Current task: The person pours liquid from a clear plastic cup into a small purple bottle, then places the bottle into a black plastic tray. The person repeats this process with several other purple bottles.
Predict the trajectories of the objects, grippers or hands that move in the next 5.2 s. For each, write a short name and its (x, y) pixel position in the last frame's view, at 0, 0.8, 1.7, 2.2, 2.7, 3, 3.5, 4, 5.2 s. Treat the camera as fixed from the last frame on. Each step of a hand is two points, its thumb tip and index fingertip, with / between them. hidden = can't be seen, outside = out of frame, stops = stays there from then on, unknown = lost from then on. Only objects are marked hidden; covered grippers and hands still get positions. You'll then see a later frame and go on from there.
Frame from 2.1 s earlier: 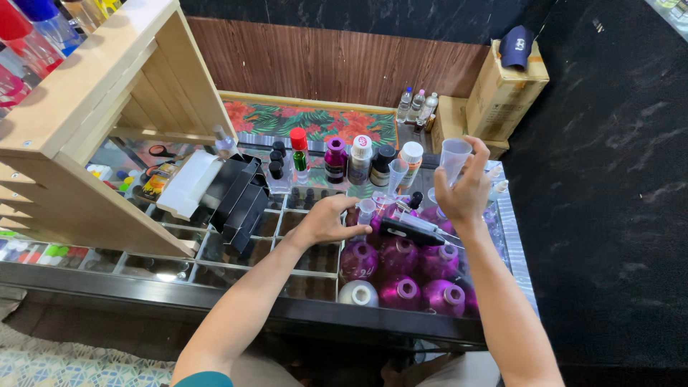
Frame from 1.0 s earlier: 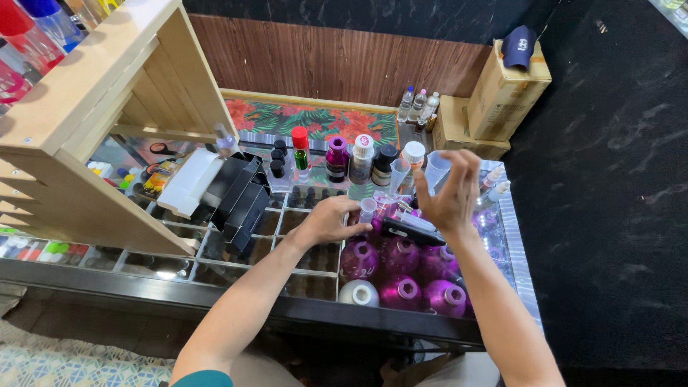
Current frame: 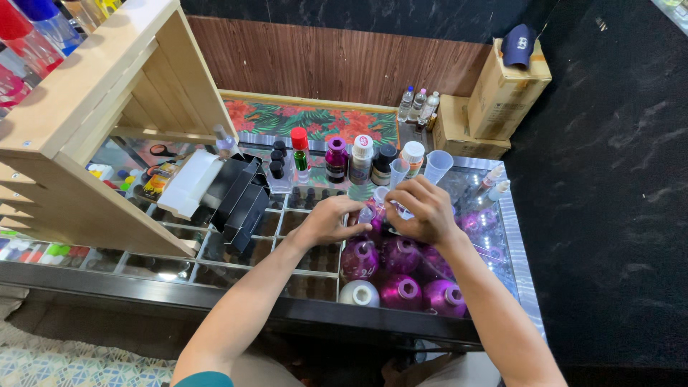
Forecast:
silver spray pump: hidden hidden (403, 206) (388, 203) (365, 206) (368, 205) (366, 202) hidden hidden
left hand: (371, 226)/(361, 217) (366, 216)/(359, 203) (366, 214)/(359, 203) (367, 214)/(359, 203) (369, 224)/(357, 214) (368, 219)/(365, 205) (368, 216)/(362, 203) (370, 223)/(368, 210) (376, 221)/(374, 213)
right hand: (385, 200)/(385, 200) (413, 206)/(423, 205) (399, 207)/(409, 206) (393, 200)/(402, 210) (362, 213)/(359, 198) (363, 209)/(367, 198) (370, 216)/(378, 197) (364, 221)/(372, 194) (373, 201)/(385, 214)

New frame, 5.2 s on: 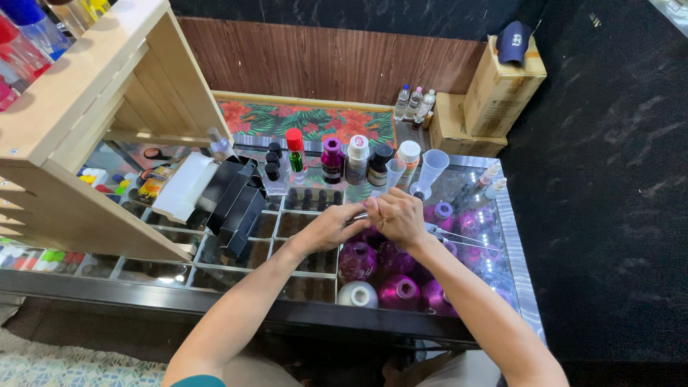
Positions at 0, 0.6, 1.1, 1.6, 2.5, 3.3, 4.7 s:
small clear glass perfume bottle: (358, 217) (348, 203) (353, 204) (358, 203) (359, 204) stops
small black perfume cap: (418, 196) (414, 193) (410, 191) (362, 189) stops
grey handheld mixer: (431, 229) (431, 229) (431, 229) (431, 229) (431, 229) hidden (429, 209)
left hand: (373, 222)/(371, 214) (363, 208)/(361, 192) (364, 209)/(364, 194) (364, 206)/(359, 184) (365, 205)/(360, 186) (366, 212)/(357, 175) (411, 222)/(416, 212)
right hand: (370, 202)/(382, 215) (409, 190)/(423, 195) (405, 193)/(415, 182) (357, 220)/(369, 170) (362, 213)/(371, 170) (395, 202)/(393, 192) (420, 222)/(420, 203)

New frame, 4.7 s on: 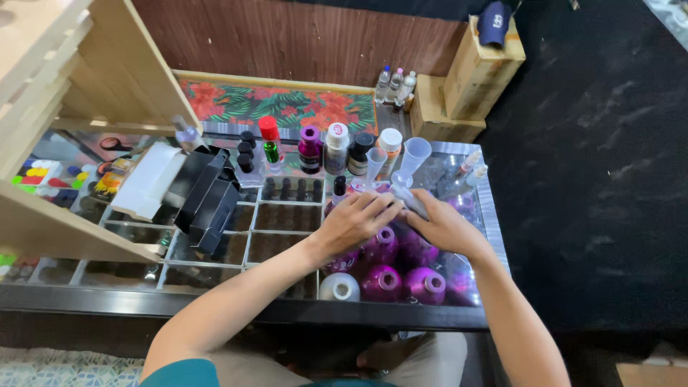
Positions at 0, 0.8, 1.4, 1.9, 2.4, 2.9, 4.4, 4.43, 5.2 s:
small clear measuring cup: (375, 163) (375, 163) (375, 163) (389, 163) (404, 163) (418, 162) stops
grey handheld mixer: (410, 201) (441, 160) (443, 164) hidden hidden hidden (449, 174) stops
small purple metal bottle: (311, 153) (311, 153) (311, 153) (311, 153) (311, 153) (311, 153) (311, 153) (311, 153) (347, 192)
purple bottle cap: (311, 133) (311, 133) (311, 133) (311, 133) (311, 133) (311, 133) (311, 133) (311, 133) (348, 179)
left hand: (391, 215)/(397, 204) (427, 204)/(430, 179) (425, 216)/(424, 189) (387, 161)/(393, 161) (392, 168)/(394, 165) (397, 168)/(411, 161) (340, 194)/(330, 192) (335, 194)/(325, 192) (362, 206)/(354, 179)
right hand: (401, 214)/(401, 194) (437, 164)/(448, 156) (438, 171)/(448, 162) (405, 176)/(420, 172) (405, 177)/(432, 150) (404, 181)/(418, 180) (343, 176)/(336, 154) (336, 170)/(328, 148) (335, 187)/(344, 167)

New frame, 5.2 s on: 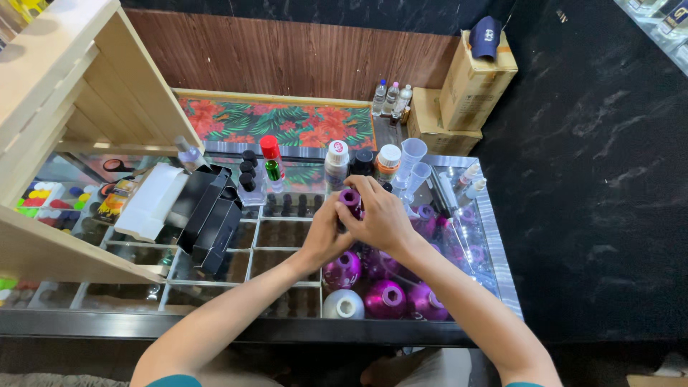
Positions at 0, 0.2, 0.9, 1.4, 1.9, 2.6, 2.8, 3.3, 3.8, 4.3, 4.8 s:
small purple metal bottle: (348, 210) (356, 219) (342, 208) (343, 212) (342, 218) (342, 215) (342, 214) (341, 218) (332, 192) (339, 194) (341, 196)
purple bottle cap: (349, 197) (363, 202) (349, 197) (353, 200) (355, 207) (355, 205) (356, 202) (359, 210) (359, 222) stops
left hand: (364, 223)/(355, 197) (377, 228)/(368, 208) (360, 215)/(351, 202) (362, 221)/(355, 207) (360, 232)/(355, 225) (359, 227)/(354, 213) (357, 228)/(350, 215) (353, 235)/(354, 218) (348, 201)/(342, 175) (355, 207)/(345, 179) (358, 211)/(348, 183)
right hand: (337, 205)/(345, 186) (349, 196)/(375, 199) (343, 213)/(344, 184) (340, 200)/(363, 199) (345, 208)/(365, 203) (362, 217)/(343, 199) (353, 217)/(344, 191) (358, 220)/(345, 199) (361, 233)/(356, 223) (412, 174)/(446, 147) (407, 199)/(423, 165)

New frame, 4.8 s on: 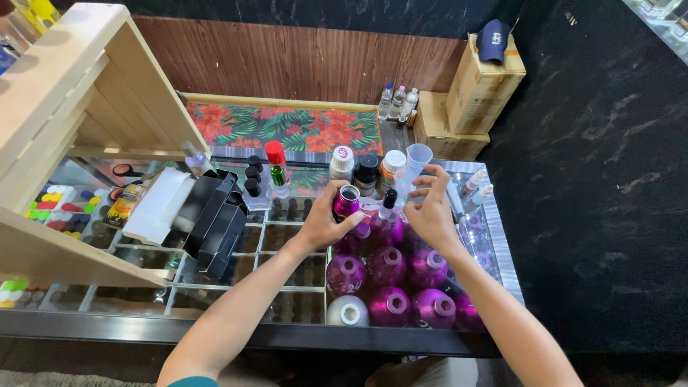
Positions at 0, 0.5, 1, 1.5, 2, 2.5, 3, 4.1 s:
large clear measuring cup: (415, 163) (414, 167) (442, 178) (395, 200) (386, 204) (382, 207) stops
small purple metal bottle: (345, 202) (348, 205) (354, 213) (355, 217) (355, 219) stops
left hand: (362, 217)/(353, 188) (363, 219)/(352, 192) (367, 221)/(360, 202) (372, 224)/(370, 202) (372, 225)/(371, 204) (370, 226)/(370, 206) stops
right hand: (412, 204)/(428, 171) (406, 178)/(431, 150) (430, 192)/(460, 170) (405, 212)/(409, 183) (403, 215)/(395, 190) (404, 216)/(389, 195) (402, 215)/(386, 193) (411, 216)/(379, 197)

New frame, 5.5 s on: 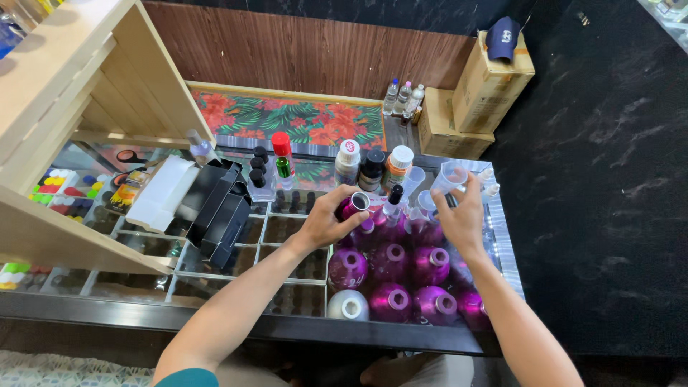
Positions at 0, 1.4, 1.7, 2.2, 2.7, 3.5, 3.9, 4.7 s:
purple bottle cap: (367, 225) (360, 198) stops
right hand: (435, 191)/(457, 170) (357, 210)/(360, 201) (357, 211)/(357, 187) (348, 209)/(380, 207) (357, 209)/(351, 186) (353, 201)/(369, 190) (350, 204)/(378, 198) (353, 211)/(359, 192)

